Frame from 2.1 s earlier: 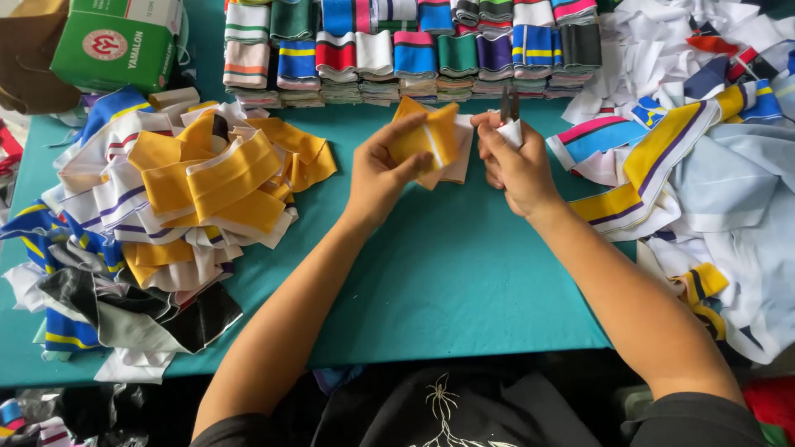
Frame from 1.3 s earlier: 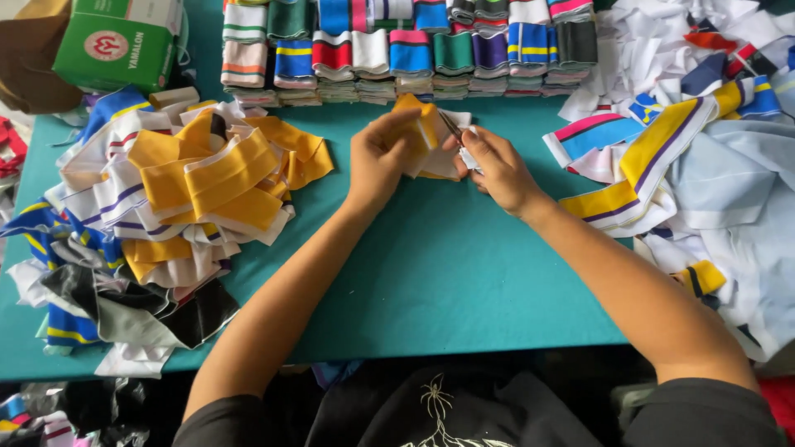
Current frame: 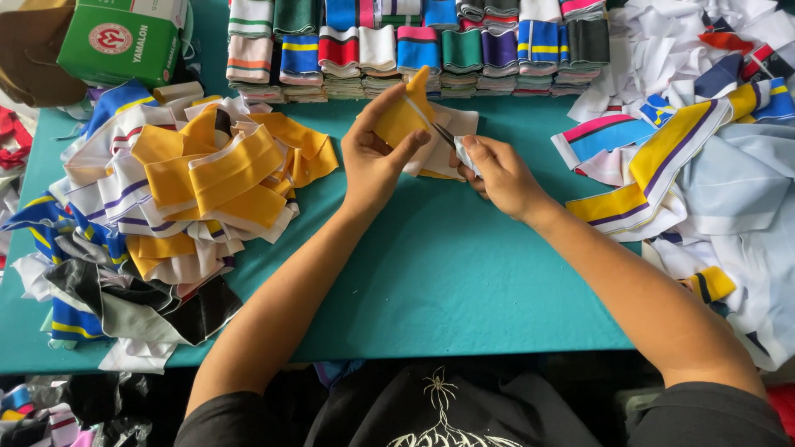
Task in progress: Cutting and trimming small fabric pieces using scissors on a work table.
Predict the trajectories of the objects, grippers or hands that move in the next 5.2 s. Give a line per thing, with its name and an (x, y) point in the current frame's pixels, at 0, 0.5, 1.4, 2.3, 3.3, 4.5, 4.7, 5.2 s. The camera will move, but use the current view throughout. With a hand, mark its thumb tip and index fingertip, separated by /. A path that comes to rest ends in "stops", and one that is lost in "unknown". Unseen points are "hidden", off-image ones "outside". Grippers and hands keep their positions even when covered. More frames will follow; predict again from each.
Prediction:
yellow and white fabric strip: (417, 124) (426, 128) (424, 125) (427, 127) (429, 127) stops
left hand: (426, 133)/(397, 84) (437, 144)/(415, 94) (436, 143)/(414, 93) (442, 149)/(419, 97) (444, 153)/(424, 98) (451, 158)/(428, 94) stops

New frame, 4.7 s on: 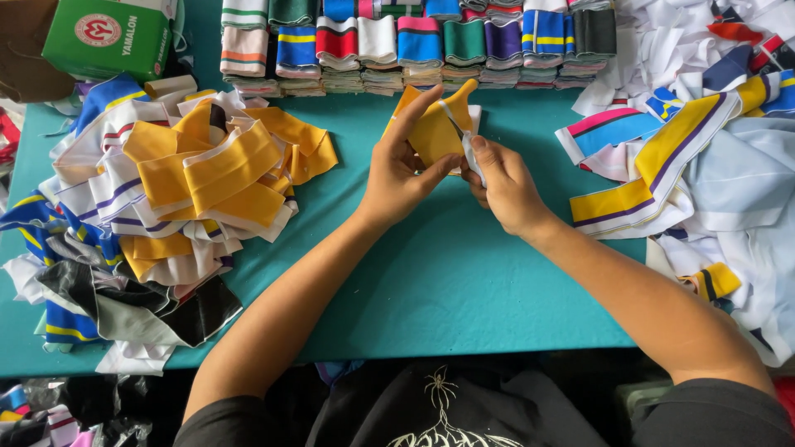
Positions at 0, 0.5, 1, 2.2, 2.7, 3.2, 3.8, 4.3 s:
left hand: (457, 157)/(434, 86) (459, 158)/(437, 86) (436, 134)/(421, 85) (452, 149)/(426, 83) (450, 149)/(427, 88) (460, 157)/(439, 95) (461, 158)/(440, 93) (466, 167)/(441, 89)

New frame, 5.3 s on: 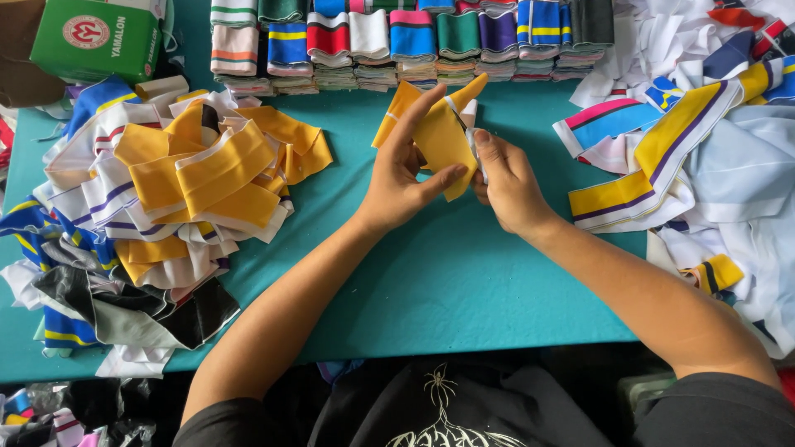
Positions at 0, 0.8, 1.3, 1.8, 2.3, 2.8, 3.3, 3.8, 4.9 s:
yellow and white fabric strip: (441, 133) (442, 138) (436, 131) (452, 148) (445, 137) (438, 199) (457, 147) (449, 149) (441, 137)
thread snips with white-wrapped handle: (472, 139) (471, 140) (473, 141) (518, 114) (505, 124) (503, 212) (536, 126) (519, 152) (494, 138)
left hand: (465, 165)/(443, 91) (468, 170)/(447, 90) (457, 159)/(431, 82) (474, 194)/(449, 91) (414, 133)/(426, 102) (425, 123)/(440, 103) (419, 116)/(422, 157) (456, 152)/(475, 182) (411, 127)/(406, 90)
right hand: (480, 133)/(471, 163) (480, 133)/(471, 163) (480, 130)/(475, 161) (476, 130)/(488, 130) (470, 146)/(482, 143) (481, 250)/(487, 241) (512, 151)/(482, 103) (486, 184)/(459, 156) (460, 144)/(464, 111)

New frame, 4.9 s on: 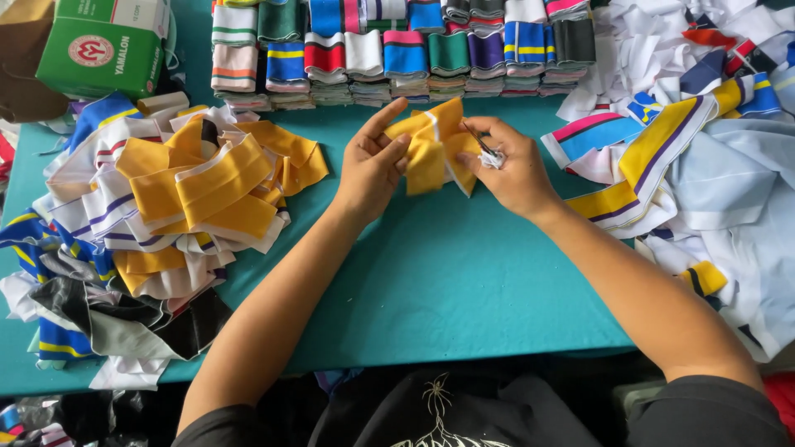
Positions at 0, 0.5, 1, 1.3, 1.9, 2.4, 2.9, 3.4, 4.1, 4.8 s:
yellow and white fabric strip: (435, 148) (440, 161) (460, 139) (455, 140) (438, 153) stops
thread snips with white-wrapped handle: (486, 149) (486, 165) (526, 122) (521, 128) (499, 139) (510, 123) (490, 119) (483, 128) (503, 115) (494, 117)
left hand: (406, 138)/(402, 104) (427, 148)/(408, 89) (420, 141)/(419, 115) (433, 139)/(435, 160) (411, 139)/(409, 131) (412, 151)/(429, 121) (445, 145)/(462, 119) (419, 138)/(440, 127) (428, 136)/(434, 103) (422, 126)/(432, 101)
right hand: (453, 155)/(457, 123) (447, 173)/(446, 146) (502, 122)/(501, 131) (495, 131)/(490, 141) (469, 140)/(472, 146) (476, 131)/(479, 134) (453, 136)/(464, 136) (446, 148)/(457, 140) (476, 120)/(482, 118) (468, 129)/(456, 119)

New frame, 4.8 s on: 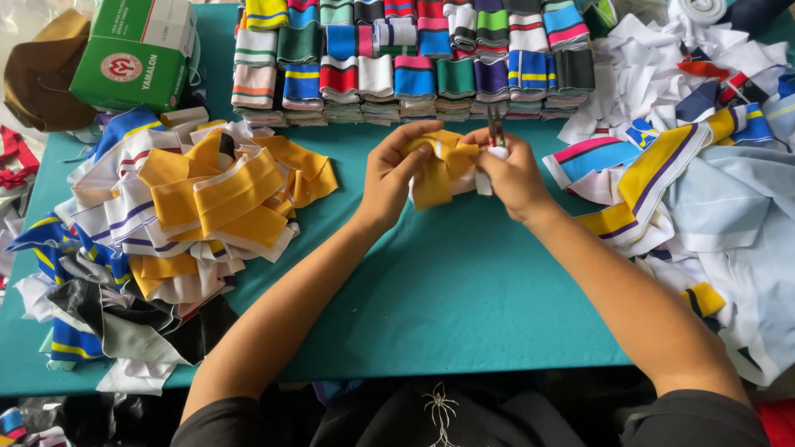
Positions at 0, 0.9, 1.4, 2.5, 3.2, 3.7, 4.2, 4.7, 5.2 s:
yellow and white fabric strip: (443, 165) (481, 216) (439, 154) (439, 146) stops
thread snips with white-wrapped handle: (497, 138) (490, 142) (494, 141) (462, 165) (460, 168) stops
left hand: (429, 145)/(438, 122) (453, 174)/(480, 166) (429, 152)/(429, 109) (438, 156)/(428, 91) (441, 154)/(424, 88) (449, 160)/(428, 88) stops
right hand: (472, 148)/(461, 139) (471, 162)/(473, 163) (460, 145)/(467, 161) (466, 143)/(457, 195) (464, 156)/(452, 195) (471, 150)/(456, 195) (471, 151)/(460, 196) (469, 156)/(456, 194) (468, 156)/(455, 185)

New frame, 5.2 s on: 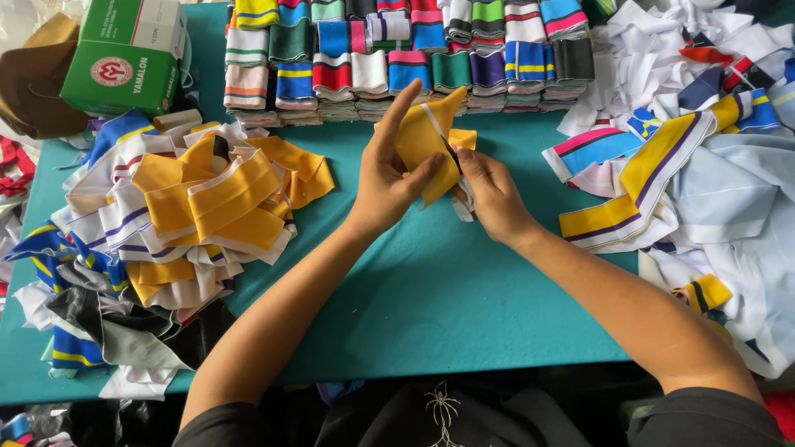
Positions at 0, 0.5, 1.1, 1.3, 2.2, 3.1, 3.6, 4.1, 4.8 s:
yellow and white fabric strip: (432, 140) (436, 142) (438, 147) (444, 154) (445, 154) (447, 157) (439, 151) (436, 163) (453, 182)
thread snips with white-wrapped handle: (457, 168) (458, 164) (461, 162) (464, 162) (465, 164) (468, 166) (508, 138) (484, 147) (441, 110)
left hand: (443, 154)/(417, 87) (446, 159)/(422, 88) (453, 164)/(428, 89) (459, 170)/(437, 92) (462, 179)/(442, 92) (465, 188)/(457, 95) (456, 179)/(426, 78) (418, 140)/(412, 85) (446, 165)/(467, 132)
right hand: (461, 151)/(450, 180) (464, 150)/(457, 183) (466, 151)/(452, 178) (470, 148)/(440, 157) (469, 147)/(452, 173) (472, 147)/(442, 160) (492, 139)/(485, 138) (455, 151)/(465, 147) (439, 114)/(440, 140)

